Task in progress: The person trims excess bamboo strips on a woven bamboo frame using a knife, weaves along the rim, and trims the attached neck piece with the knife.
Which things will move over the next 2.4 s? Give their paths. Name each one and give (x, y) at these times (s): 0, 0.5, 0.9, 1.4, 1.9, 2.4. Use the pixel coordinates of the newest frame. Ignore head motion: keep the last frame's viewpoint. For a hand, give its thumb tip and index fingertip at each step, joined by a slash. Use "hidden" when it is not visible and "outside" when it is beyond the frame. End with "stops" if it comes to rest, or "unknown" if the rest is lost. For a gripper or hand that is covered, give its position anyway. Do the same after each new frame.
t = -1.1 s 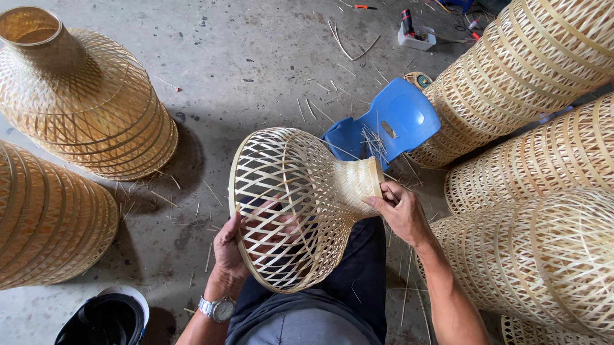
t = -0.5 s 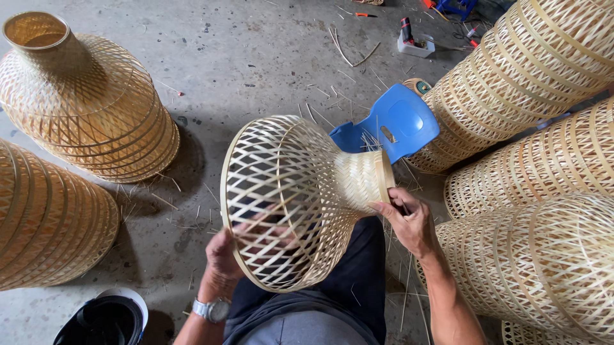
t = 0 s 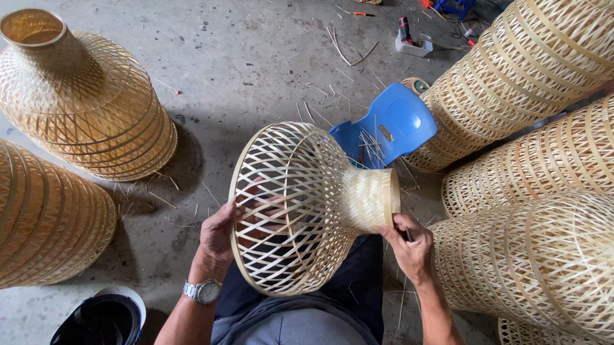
woven bamboo lampshade frame: (305, 206) (309, 211) (295, 206) (279, 185) (286, 180) (287, 183)
knife with wooden handle: (407, 236) (410, 253) (398, 267) (353, 270) (352, 200) (317, 190)
left hand: (232, 202)/(256, 187) (233, 199)/(275, 192) (224, 187)/(262, 176) (212, 165)/(243, 149) (231, 156)/(260, 143) (232, 158)/(262, 151)
right hand: (381, 228)/(385, 224) (382, 242)/(389, 237) (412, 228)/(403, 227) (347, 273)/(345, 266) (341, 226)/(358, 203) (321, 225)/(325, 196)

